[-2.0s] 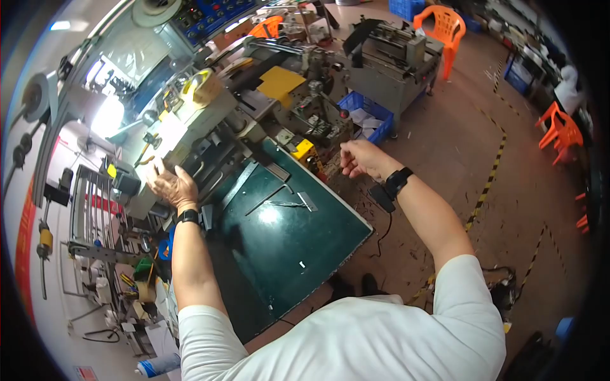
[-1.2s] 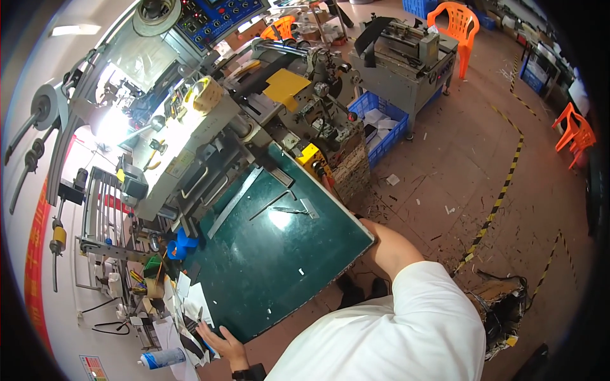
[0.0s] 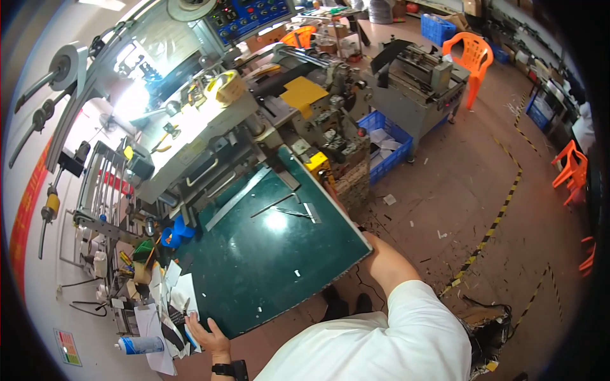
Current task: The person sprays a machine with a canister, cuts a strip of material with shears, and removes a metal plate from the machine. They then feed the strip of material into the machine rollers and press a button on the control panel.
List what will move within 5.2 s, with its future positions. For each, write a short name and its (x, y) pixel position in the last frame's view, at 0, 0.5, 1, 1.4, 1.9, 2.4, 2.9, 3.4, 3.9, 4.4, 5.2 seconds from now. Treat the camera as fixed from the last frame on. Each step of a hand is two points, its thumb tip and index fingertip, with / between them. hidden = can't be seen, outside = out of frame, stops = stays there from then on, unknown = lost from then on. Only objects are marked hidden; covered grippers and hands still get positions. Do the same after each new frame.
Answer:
left hand: (209, 321)/(195, 314) (206, 320)/(194, 314) (208, 329)/(198, 320) outside outside outside outside outside outside outside outside
right hand: (310, 204)/(312, 192) (370, 272)/(376, 269) (381, 289)/(388, 286) (350, 308)/(356, 302) (270, 346)/(271, 337) (240, 365)/(240, 357) (201, 374)/(202, 368) (180, 344)/(184, 340) (163, 344)/(168, 342) (147, 341)/(150, 339) (136, 339)/(139, 337)

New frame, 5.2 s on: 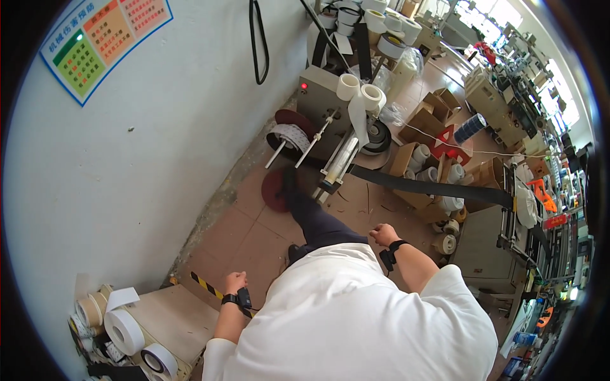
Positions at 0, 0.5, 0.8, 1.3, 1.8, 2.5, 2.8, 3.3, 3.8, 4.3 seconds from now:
left hand: (243, 271)/(244, 275) (256, 264)/(251, 271) (271, 236)/(264, 236) (367, 230)/(361, 229) (379, 227)/(375, 226) (396, 228)/(388, 228) (402, 237)/(398, 238) (410, 241)/(404, 242) (425, 246)/(419, 246) (416, 232)/(410, 232)
right hand: (371, 233)/(374, 234) (381, 259)/(383, 261) (395, 308)/(395, 311) (399, 333)/(395, 335) (392, 348)/(387, 350) (511, 330)/(511, 332) (523, 345)/(519, 356) (527, 340)/(529, 348) stops

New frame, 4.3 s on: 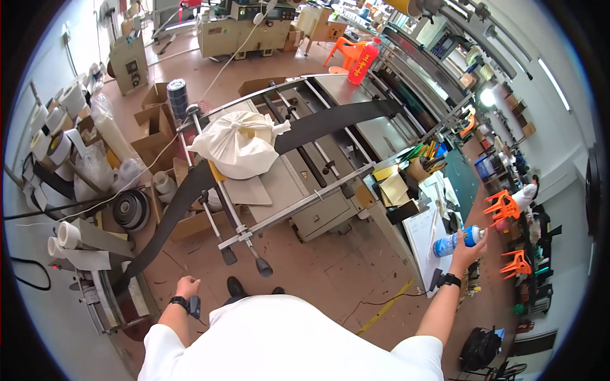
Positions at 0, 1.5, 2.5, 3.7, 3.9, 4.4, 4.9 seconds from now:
blue and white spray can: (457, 242) (415, 122) (335, 175) (430, 225) (447, 222) stops
left hand: (198, 281)/(196, 284) (195, 297)/(196, 301) (197, 273)/(197, 277) (195, 283)/(193, 287) (204, 290)/(202, 293) (226, 315)/(225, 317) (213, 326)/(211, 328)
right hand: (462, 234)/(487, 231) (413, 112)/(428, 102) (327, 169)/(330, 139) (428, 213)/(471, 202) (459, 212)/(487, 216) (447, 215)/(472, 215) (443, 269)/(459, 262)

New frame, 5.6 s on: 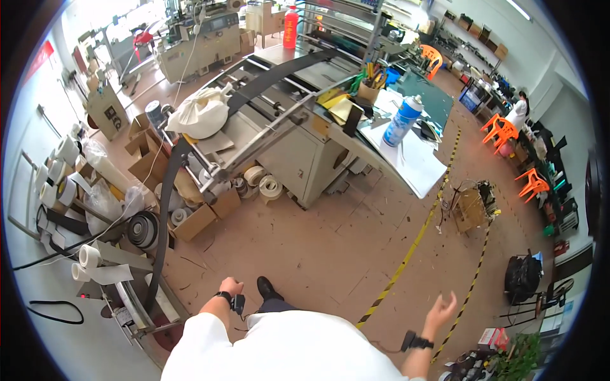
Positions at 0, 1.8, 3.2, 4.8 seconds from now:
black-handled shears: hidden hidden (417, 68) (408, 81)
left hand: (242, 284)/(239, 285) (399, 210)/(396, 211) (419, 151)/(418, 155) (458, 146)/(459, 150)
right hand: (442, 297)/(453, 293) (470, 187)/(469, 189) (434, 103)/(434, 104) (407, 89)/(407, 87)

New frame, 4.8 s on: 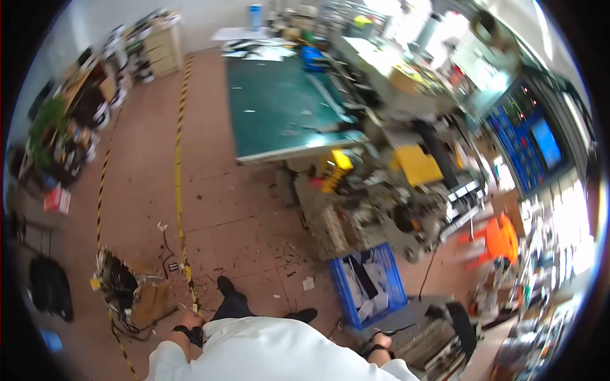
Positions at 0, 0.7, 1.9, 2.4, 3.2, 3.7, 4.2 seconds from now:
black-handled shears: (391, 332) (266, 237) (228, 98) (236, 50) (268, 27) (279, 30) (287, 15)
left hand: (202, 317)/(197, 317) (153, 261)/(155, 267) (145, 89)/(145, 92) (189, 58)/(187, 61) (245, 32)/(244, 35) (266, 40)/(264, 42) (275, 51)/(276, 55)
right hand: (376, 331)/(381, 337) (272, 249)/(276, 248) (226, 111)/(231, 114) (234, 62)/(236, 65) (268, 35)/(269, 36) (277, 39)/(277, 40) (286, 17)/(283, 20)

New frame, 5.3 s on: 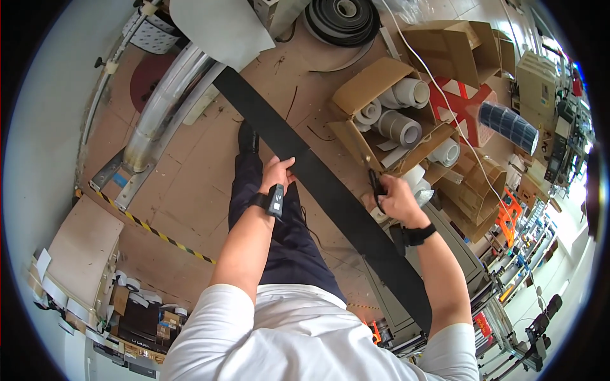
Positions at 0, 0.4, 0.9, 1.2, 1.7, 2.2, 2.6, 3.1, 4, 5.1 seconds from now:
black-handled shears: (375, 181) (331, 222) (330, 206) (325, 200) (323, 199) (325, 201) (322, 197) (323, 198) (320, 195) (316, 190)
long black strip of material: (319, 179) (315, 169) (313, 161) stops
left hand: (292, 156)/(292, 155) (287, 144)/(286, 141) (285, 138)/(283, 141) (286, 137)/(282, 140) (277, 130)/(276, 134) (279, 129)/(279, 136) (281, 130)/(278, 136) (273, 124)/(275, 131) stops
right hand: (370, 199)/(382, 196) (335, 255)/(350, 255) (329, 227)/(346, 229) (321, 218)/(338, 222) (318, 216)/(337, 219) (326, 220)/(340, 225) (319, 214)/(336, 219) (321, 217)/(336, 222) (318, 213)/(331, 217) (314, 207)/(326, 212)

